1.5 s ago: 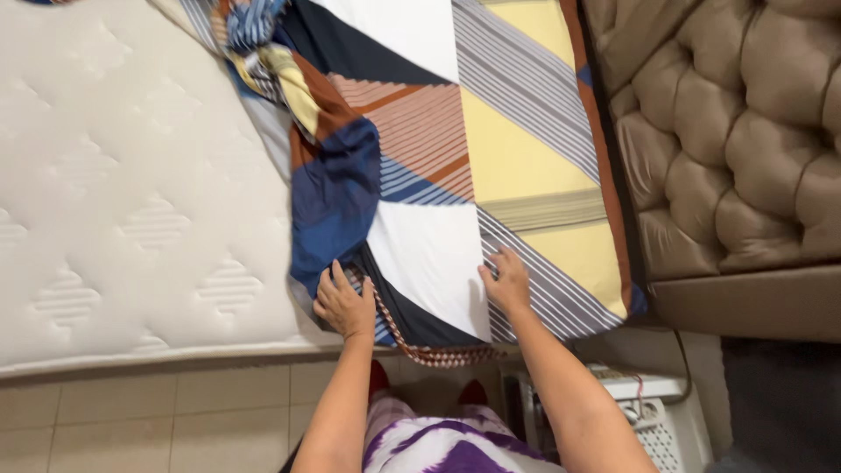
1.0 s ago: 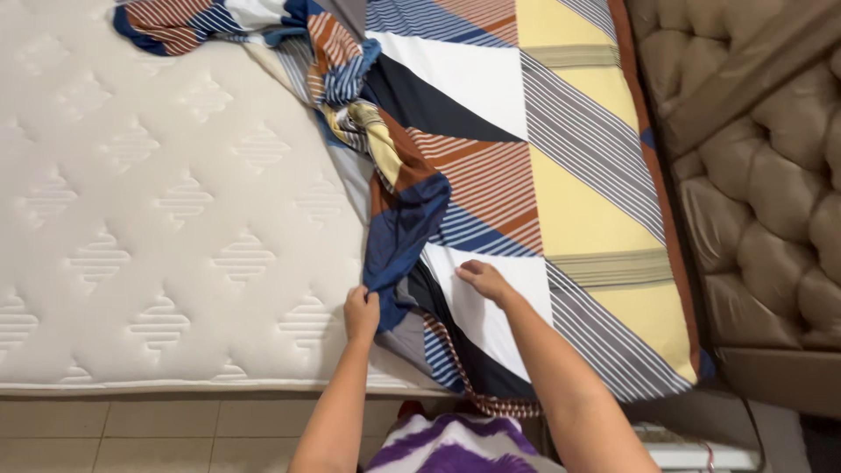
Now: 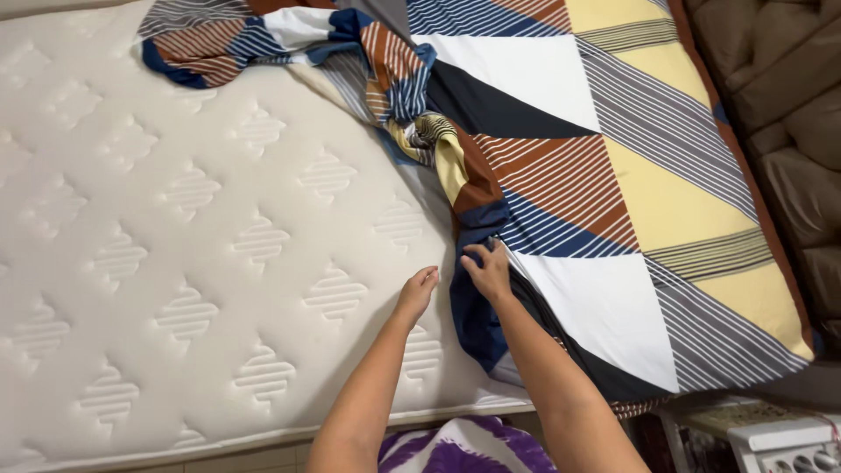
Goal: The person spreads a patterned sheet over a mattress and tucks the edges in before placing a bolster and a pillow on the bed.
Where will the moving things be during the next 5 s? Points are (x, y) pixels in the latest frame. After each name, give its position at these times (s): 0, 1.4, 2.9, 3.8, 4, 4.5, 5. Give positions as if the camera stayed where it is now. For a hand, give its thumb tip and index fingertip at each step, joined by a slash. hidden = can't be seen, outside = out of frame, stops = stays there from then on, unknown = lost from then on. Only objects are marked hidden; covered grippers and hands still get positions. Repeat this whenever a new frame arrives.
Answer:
geometric patterned fitted sheet: (578, 171) (422, 176) (393, 206) (298, 259) (274, 270) (281, 328) (189, 350)
left hand: (437, 273)/(437, 267) (280, 275)/(289, 266) (262, 288)/(285, 282) (155, 351)/(179, 347) (138, 365)/(167, 365) (109, 410)/(138, 407) outside/(32, 415)
right hand: (466, 260)/(470, 249) (336, 253)/(338, 264) (393, 346)/(396, 349) (314, 417)/(315, 391) (300, 451)/(303, 429) outside (157, 452)/(169, 432)

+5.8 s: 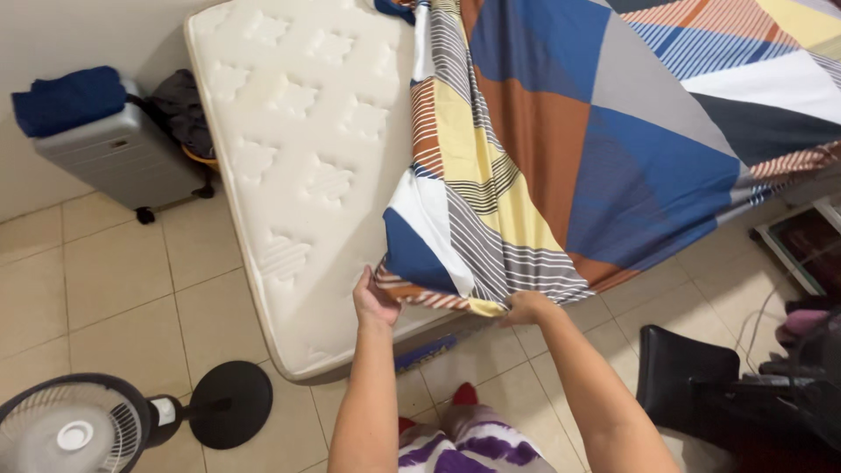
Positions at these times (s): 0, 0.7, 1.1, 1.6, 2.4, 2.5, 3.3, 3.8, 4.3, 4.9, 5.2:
geometric patterned fitted sheet: (591, 131) (528, 134) (441, 148) (407, 158) (416, 182) (416, 184) (412, 177) (388, 175) (394, 205) (399, 221) (385, 203)
left hand: (369, 269)/(386, 263) (297, 235)/(313, 230) (239, 274)/(256, 262) (231, 269)/(242, 264) (260, 285)/(268, 282) (258, 288)/(266, 284) (267, 281)/(279, 284) (270, 276)/(281, 273) (275, 274)/(285, 280) (282, 278)/(292, 268) (266, 252)/(276, 251)
right hand: (498, 324)/(503, 306) (404, 353)/(412, 347) (291, 329)/(318, 330) (302, 295)/(303, 305) (326, 328)/(340, 330) (326, 331)/(339, 333) (329, 328)/(335, 336) (343, 333)/(357, 334) (349, 330)/(347, 317) (368, 350)/(364, 346) (370, 300)/(378, 301)

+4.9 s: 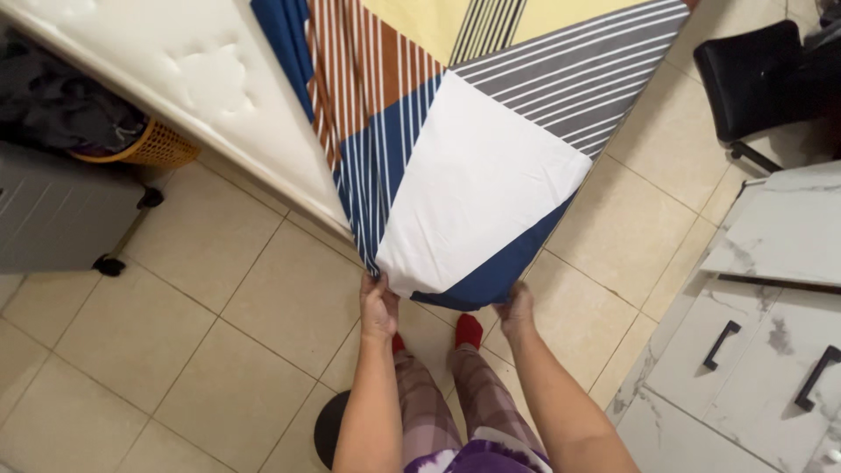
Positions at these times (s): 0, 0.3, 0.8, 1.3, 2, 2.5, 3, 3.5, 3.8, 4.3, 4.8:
geometric patterned fitted sheet: (460, 118) (463, 102) (479, 59) (483, 39) outside outside outside outside outside outside outside
white quilted mattress: (374, 99) (374, 99) (374, 99) (374, 99) (374, 99) (374, 99) (374, 99) (374, 99) (374, 99) outside outside
left hand: (384, 277)/(380, 259) (345, 263)/(353, 254) (313, 252)/(315, 246) (303, 218)/(313, 214) (180, 106)/(202, 113) (166, 66)/(176, 70) (144, 11)/(168, 16) outside outside/(155, 10) outside (17, 2)/(10, 1)
right hand: (514, 282)/(506, 280) (529, 238)/(538, 233) (368, 275)/(361, 255) (303, 216)/(315, 214) (206, 160)/(219, 128) (206, 133)/(216, 124) (176, 91)/(184, 91) (130, 26)/(127, 18) (136, 25)/(135, 17) outside (51, 54)/(61, 28)

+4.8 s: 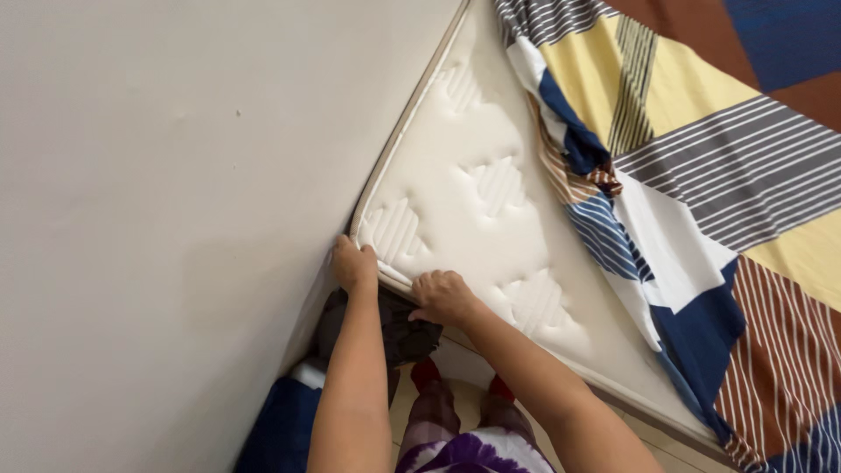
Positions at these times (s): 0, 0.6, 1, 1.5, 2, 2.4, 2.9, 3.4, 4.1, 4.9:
geometric patterned fitted sheet: (710, 184) (710, 184) (710, 184) (757, 232) (760, 255) (770, 259) (744, 253) (730, 287) (659, 275) (592, 246)
white quilted mattress: (631, 191) (626, 196) (640, 189) (671, 232) stops
left hand: (361, 248)/(347, 242) (356, 251)/(352, 256) (355, 267)/(347, 267) (476, 266)/(471, 250) (527, 235)/(531, 226) (569, 254)/(539, 241) (496, 240)/(509, 240) (463, 262)/(481, 257) (427, 271)/(448, 275) (387, 223)/(391, 232)
right hand: (415, 317)/(429, 293) (424, 299)/(423, 297) (416, 306)/(416, 303) (584, 272)/(591, 264) (539, 313)/(547, 315) (533, 334)/(531, 313) (533, 334)/(521, 330) (533, 358)/(536, 375) (490, 342)/(482, 325) (484, 327)/(467, 317)

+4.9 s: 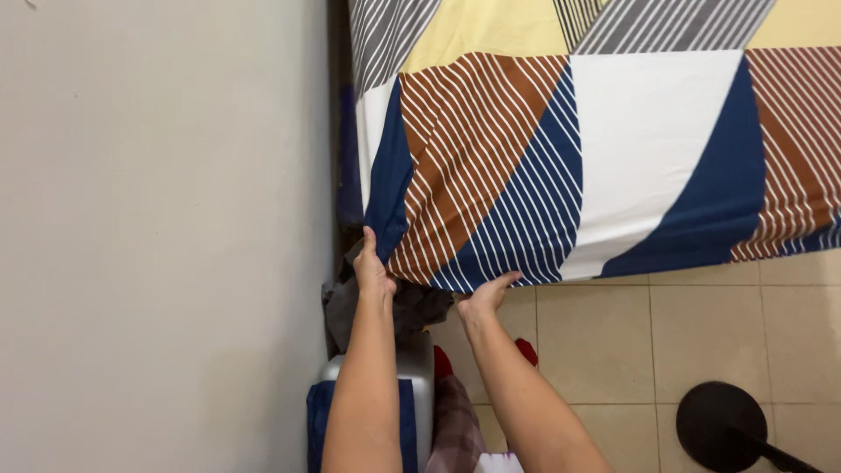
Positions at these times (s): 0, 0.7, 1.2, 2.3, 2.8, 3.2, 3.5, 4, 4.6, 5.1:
geometric patterned fitted sheet: (585, 131) (573, 137) (573, 135) (554, 151) (556, 161) (551, 145) (522, 155) (527, 164) (609, 148) (684, 151)
white quilted mattress: (585, 131) (574, 138) (574, 136) (554, 151) (554, 160) (550, 144) (522, 154) (530, 163) (630, 145) (725, 147)
left hand: (368, 227)/(378, 234) (373, 252)/(389, 246) (360, 223)/(365, 228) (355, 271)/(368, 262) (378, 271)/(390, 262) (395, 261)/(402, 252) (419, 275)/(422, 266) (452, 261)/(459, 254) (586, 263)/(584, 254) (633, 265)/(628, 254)
right hand: (523, 275)/(501, 274) (492, 289)/(487, 288) (503, 282)/(480, 281) (508, 284)/(487, 278) (488, 261)/(467, 256) (509, 269)/(488, 256) (581, 279)/(564, 264) (576, 273)/(557, 267) (733, 290)/(711, 279) (773, 262)/(743, 253)

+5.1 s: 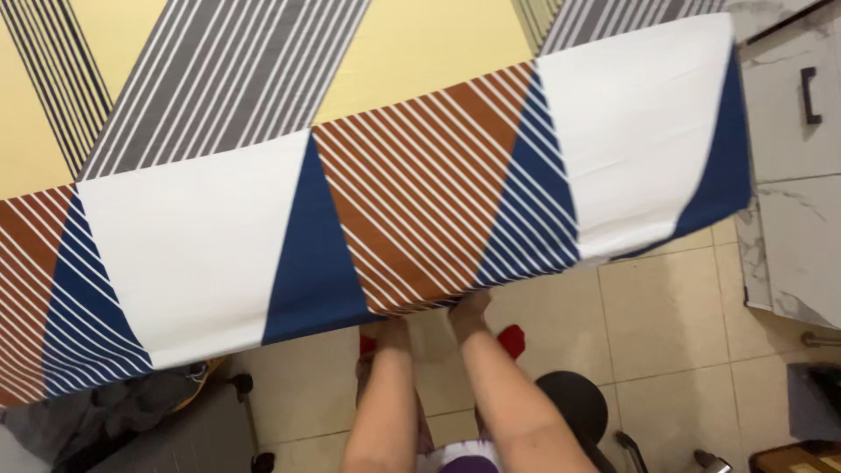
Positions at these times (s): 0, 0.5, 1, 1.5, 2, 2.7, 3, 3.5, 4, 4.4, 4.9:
geometric patterned fitted sheet: (368, 164) (398, 160) (405, 156) (467, 176) (481, 198) (480, 199) (473, 186) (476, 184) (465, 170) (451, 142) (452, 98)
white quilted mattress: (368, 164) (436, 159) (472, 145) (543, 172) (561, 191) (561, 191) (561, 191) (561, 191) (494, 166) (453, 142) (405, 110)
left hand: (365, 291)/(366, 277) (458, 289)/(461, 274) (542, 247)/(551, 234) (518, 280)/(507, 274) (541, 279)/(534, 264) (557, 288)/(549, 270) (556, 288)/(548, 268) (548, 278)/(548, 263) (543, 256)/(537, 253) (537, 296)/(523, 292) (559, 255)/(535, 270)
right hand: (482, 268)/(461, 261) (635, 235)/(606, 228) (686, 236)/(652, 230) (675, 193)/(639, 197) (667, 183)/(635, 190) (661, 207)/(649, 210) (644, 206)/(638, 210) (665, 189)/(633, 194) (623, 202)/(602, 208) (658, 180)/(632, 186) (701, 132)/(695, 116)

